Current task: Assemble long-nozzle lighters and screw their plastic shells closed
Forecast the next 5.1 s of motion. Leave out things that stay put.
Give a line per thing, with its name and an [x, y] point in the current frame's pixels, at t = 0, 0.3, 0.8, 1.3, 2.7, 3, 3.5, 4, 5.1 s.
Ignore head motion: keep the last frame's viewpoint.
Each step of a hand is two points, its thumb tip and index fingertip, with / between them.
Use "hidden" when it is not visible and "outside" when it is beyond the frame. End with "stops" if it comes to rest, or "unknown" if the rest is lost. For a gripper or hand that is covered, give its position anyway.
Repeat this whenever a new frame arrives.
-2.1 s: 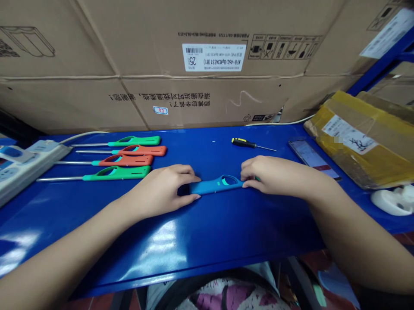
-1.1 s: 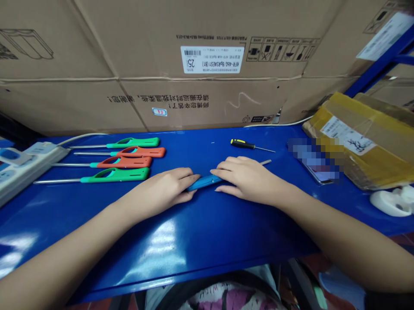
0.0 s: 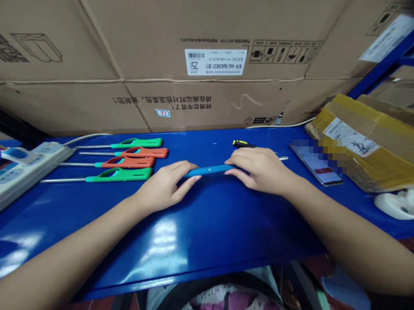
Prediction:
blue long-nozzle lighter: [215, 170] [217, 174] [216, 168] [208, 168] [210, 174] [208, 175] [208, 178] [210, 172] [215, 175]
left hand: [199, 179]/[201, 173] [201, 183]/[203, 176] [199, 178]/[201, 173] [199, 175]/[193, 182] [203, 175]/[204, 173] [202, 176]/[206, 174] [203, 178]/[206, 177] [202, 172]/[207, 170] [202, 181]/[203, 170]
right hand: [228, 172]/[227, 167] [225, 178]/[224, 170] [232, 168]/[231, 165] [240, 167]/[240, 171] [231, 170]/[228, 170] [229, 170]/[228, 171] [230, 170]/[228, 173] [236, 165]/[231, 164] [238, 172]/[231, 167]

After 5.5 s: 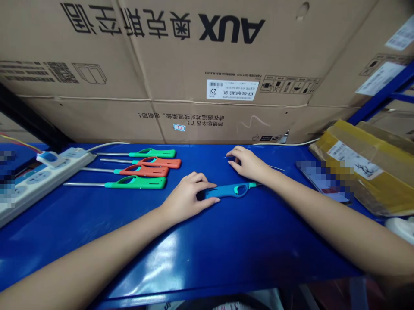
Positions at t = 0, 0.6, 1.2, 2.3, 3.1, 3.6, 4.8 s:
blue long-nozzle lighter: [230, 190] [230, 192] [226, 204] [234, 199] [235, 194] stops
black and yellow screwdriver: [256, 161] [256, 161] [256, 161] [253, 160] [265, 149] [263, 161] [264, 163]
tiny silver screw: [224, 158] [224, 160] [224, 188] [222, 192] [226, 209] [221, 192] [222, 197]
left hand: [219, 201]/[218, 186] [219, 207]/[221, 190] [222, 201]/[225, 192] [221, 195]/[222, 197] [222, 212]/[229, 214] [220, 196]/[222, 197] [221, 202]/[224, 202]
right hand: [230, 162]/[226, 159] [227, 159]/[226, 161] [221, 190]/[228, 183] [248, 163]/[247, 156] [264, 154]/[263, 149] [259, 158]/[259, 143] [261, 165]/[263, 144]

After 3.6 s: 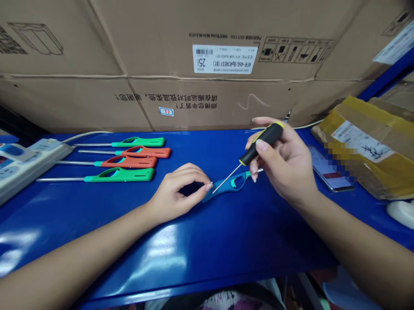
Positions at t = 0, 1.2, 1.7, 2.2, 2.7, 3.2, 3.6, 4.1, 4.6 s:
blue long-nozzle lighter: [229, 184] [229, 183] [228, 184] [227, 185] [235, 188] stops
black and yellow screwdriver: [260, 145] [261, 147] [261, 146] [267, 144] [249, 155] [236, 161] [234, 162] [232, 166] [232, 168]
tiny silver screw: [212, 183] [214, 188] [214, 187] [215, 186] [206, 191] [205, 199] stops
left hand: [211, 188]/[213, 189] [213, 193]/[216, 194] [213, 192]/[217, 191] [211, 205]/[219, 182] [219, 208]/[220, 186] [223, 209]/[221, 191] stops
right hand: [255, 140]/[256, 123] [258, 149]/[260, 123] [257, 148]/[262, 123] [263, 145]/[268, 119] [241, 168]/[266, 107] [235, 173]/[249, 115] [232, 177]/[246, 120] [231, 181]/[242, 124] [231, 183]/[240, 126]

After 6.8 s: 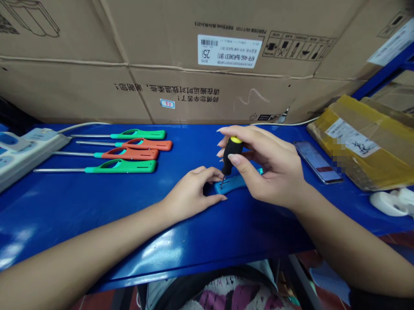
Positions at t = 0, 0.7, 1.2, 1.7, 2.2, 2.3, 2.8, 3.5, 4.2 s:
black and yellow screwdriver: [231, 156] [235, 156] [246, 159] [237, 158] [238, 159] [237, 159] [237, 163] [236, 160] [240, 158]
right hand: [232, 159]/[218, 136] [237, 161]/[229, 136] [231, 167]/[231, 149] [238, 169]/[224, 134] [243, 168]/[229, 139] [244, 165]/[234, 137] [251, 164]/[229, 145] [251, 166]/[229, 148] [235, 168]/[232, 148]

